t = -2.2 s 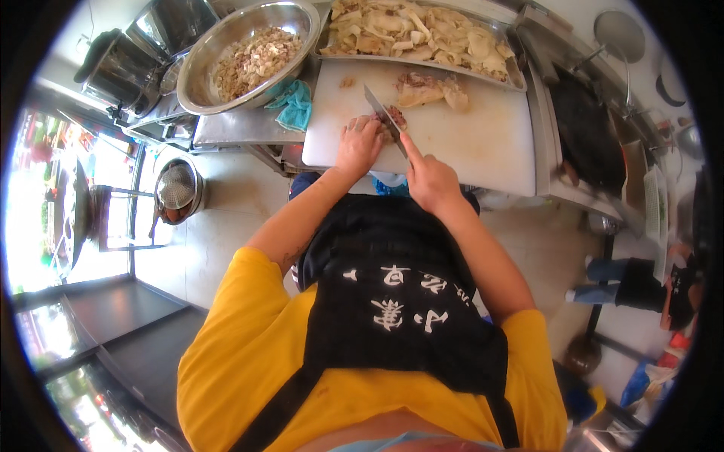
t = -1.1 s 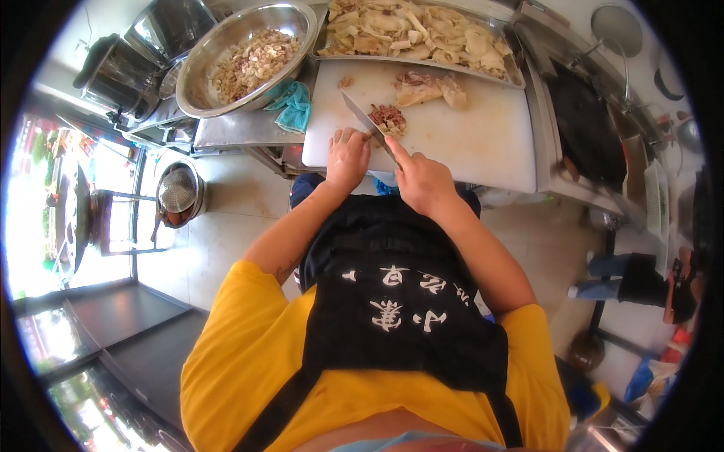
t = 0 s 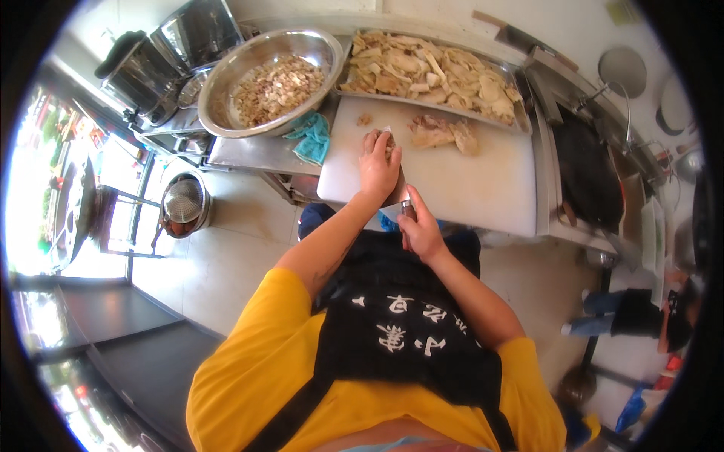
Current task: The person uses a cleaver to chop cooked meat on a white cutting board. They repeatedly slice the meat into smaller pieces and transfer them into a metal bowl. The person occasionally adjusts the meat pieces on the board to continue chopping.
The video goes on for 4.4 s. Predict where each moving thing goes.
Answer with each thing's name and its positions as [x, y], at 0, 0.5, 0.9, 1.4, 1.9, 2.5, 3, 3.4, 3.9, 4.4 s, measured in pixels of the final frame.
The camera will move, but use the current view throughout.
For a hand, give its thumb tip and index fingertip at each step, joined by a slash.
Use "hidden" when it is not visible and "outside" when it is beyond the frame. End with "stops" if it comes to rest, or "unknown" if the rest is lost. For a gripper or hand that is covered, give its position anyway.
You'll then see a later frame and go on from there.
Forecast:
steel cleaver: [397, 184] [395, 145] [435, 181] [410, 169] [412, 179] [434, 196] [406, 165] [398, 159] [392, 150] [390, 154]
dark reddish meat strips: [389, 151] [306, 83] hidden hidden hidden hidden hidden hidden hidden hidden
small meat scrap: [364, 119] [364, 119] [394, 147] [394, 158] hidden hidden hidden hidden hidden hidden
dark brown meat piece: [427, 123] [427, 123] [427, 123] [427, 123] [427, 123] [399, 140] [389, 163] stops
left hand: [399, 147]/[387, 130] [337, 73]/[332, 70] [390, 157]/[395, 152] [385, 168]/[387, 160] [394, 121]/[399, 110] [396, 149]/[404, 144] [378, 166]/[378, 157] [380, 167]/[380, 160] [380, 167]/[378, 163] [379, 169]/[377, 167]
right hand: [399, 216]/[406, 185] [408, 208]/[418, 171] [447, 232]/[457, 199] [430, 218]/[428, 183] [430, 225]/[434, 195] [445, 246]/[451, 217] [428, 216]/[429, 180] [422, 205]/[416, 172] [423, 203]/[416, 170] [418, 205]/[409, 172]

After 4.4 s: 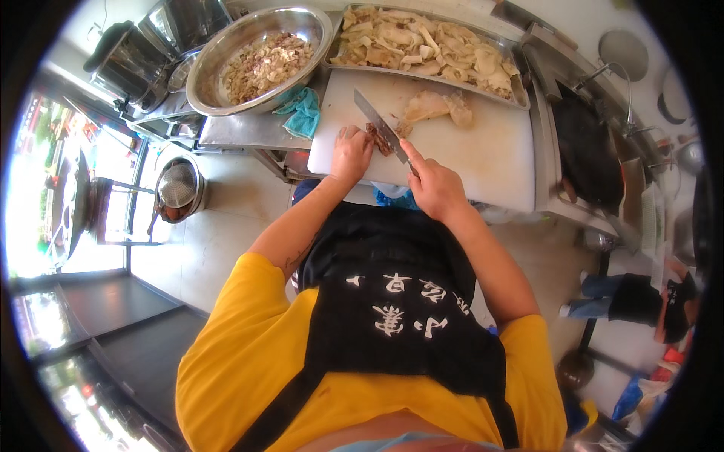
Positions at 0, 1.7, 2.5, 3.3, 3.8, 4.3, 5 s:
steel cleaver: [381, 125] [407, 143] [394, 142] [387, 141] [398, 146] [417, 151] [373, 102]
dark brown meat piece: [379, 139] [390, 134] [386, 138] [384, 140] [378, 146] [400, 129] [280, 50]
left hand: [371, 141]/[369, 140] [392, 146]/[380, 133] [379, 156]/[375, 137] [369, 156]/[369, 147] [375, 162]/[369, 142] [405, 133]/[396, 112] [312, 40]/[307, 34]
right hand: [412, 177]/[402, 144] [426, 194]/[423, 160] [420, 195]/[414, 159] [414, 197]/[407, 161] [425, 197]/[428, 163] [421, 196]/[433, 172] [397, 167]/[404, 130]

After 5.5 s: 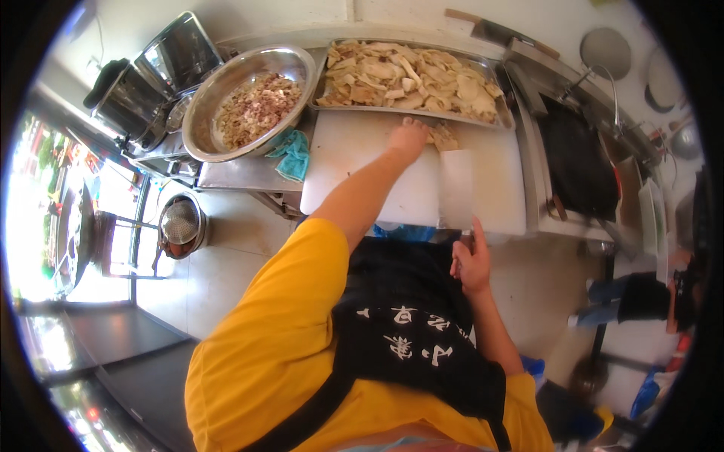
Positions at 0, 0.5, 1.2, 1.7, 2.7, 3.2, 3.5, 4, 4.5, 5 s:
steel cleaver: [457, 190] [446, 206] [420, 199] [416, 205] [404, 194] [432, 177] [423, 178] [407, 171] [401, 172] [395, 176]
flat pale meat piece: [416, 134] [403, 179] [389, 193] [389, 194] [383, 188] [387, 186] stops
left hand: [417, 139]/[420, 130] [402, 166]/[402, 164] [379, 195]/[383, 178] [381, 195]/[383, 178] [384, 195]/[382, 177] [383, 198]/[385, 179] [390, 200]/[394, 180] [391, 196]/[393, 177] [388, 195]/[390, 179] [386, 192]/[386, 179]
right hand: [457, 244]/[471, 217] [454, 253]/[454, 237] [433, 246]/[441, 223] [428, 250]/[435, 227] [414, 243]/[424, 218] [445, 226]/[455, 202] [440, 226]/[444, 198] [431, 216]/[427, 184] [428, 218]/[423, 187] [425, 220]/[418, 190]

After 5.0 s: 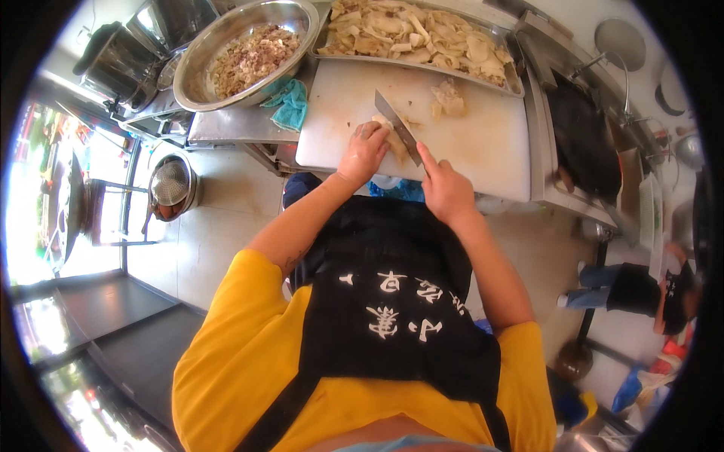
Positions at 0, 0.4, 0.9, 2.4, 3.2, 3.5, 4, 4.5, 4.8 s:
steel cleaver: [398, 128] [396, 121] [393, 129] [411, 112] [398, 117] [396, 117] [386, 117] [376, 124] [385, 122]
flat pale meat piece: [393, 137] [391, 135] [390, 133] [397, 122] stops
left hand: [386, 145]/[388, 132] [384, 143]/[385, 133] [382, 145]/[383, 140] [395, 136]/[391, 112] [386, 138]/[384, 117] [383, 138]/[382, 120] [377, 138]/[378, 125] [369, 141]/[368, 132] [367, 142]/[366, 128]
right hand: [428, 176]/[422, 144] [427, 182]/[418, 148] [425, 185]/[418, 151] [433, 167]/[430, 135] [420, 165]/[417, 132] [417, 166]/[414, 132] [410, 168]/[405, 134] [403, 172]/[395, 137] [416, 166]/[410, 133]

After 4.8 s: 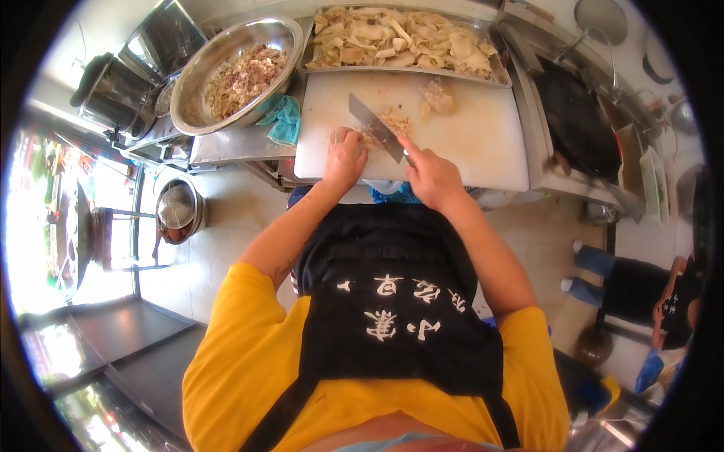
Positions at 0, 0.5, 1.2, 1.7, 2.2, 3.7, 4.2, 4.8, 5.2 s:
steel cleaver: [377, 128] [424, 121] [421, 124] [396, 122] [436, 148] [457, 127] [470, 155] [463, 157] [451, 153]
pale meat chunk: [438, 97] [438, 97] [438, 97] [438, 97] [438, 97] [433, 89] [436, 96] [439, 130] [434, 136]
left hand: [363, 150]/[360, 135] [389, 134]/[376, 112] [397, 128]/[386, 106] [389, 120]/[377, 103] [406, 131]/[396, 110] [433, 114]/[431, 98] [425, 116]/[432, 101] [428, 153]/[434, 135] [426, 150]/[428, 132]
right hand: [411, 168]/[402, 135] [453, 169]/[445, 140] [448, 167]/[440, 136] [424, 172]/[419, 141] [441, 195]/[455, 171] [462, 177]/[473, 153] [473, 204]/[481, 181] [470, 211]/[477, 185] [457, 200]/[467, 176]

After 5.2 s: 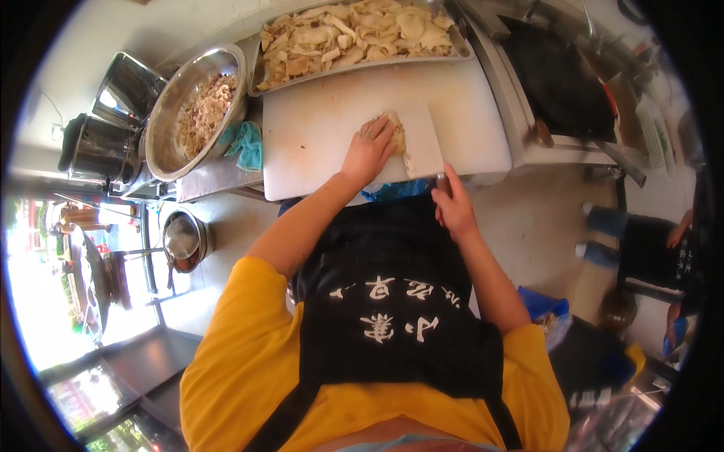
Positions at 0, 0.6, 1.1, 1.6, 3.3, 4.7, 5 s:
steel cleaver: [421, 144] [421, 142] [407, 113] [396, 115] [442, 148] [386, 109] [382, 109]
left hand: [393, 146]/[391, 126] [394, 146]/[391, 126] [392, 146]/[392, 133] [389, 145]/[388, 133] [383, 142]/[412, 130] [384, 132]/[375, 110] [382, 132]/[371, 110]
right hand: [435, 192]/[443, 164] [438, 189]/[446, 163] [432, 184]/[429, 147] [426, 178]/[421, 140] [449, 201]/[458, 170] [419, 156]/[408, 123] [415, 155]/[403, 121]

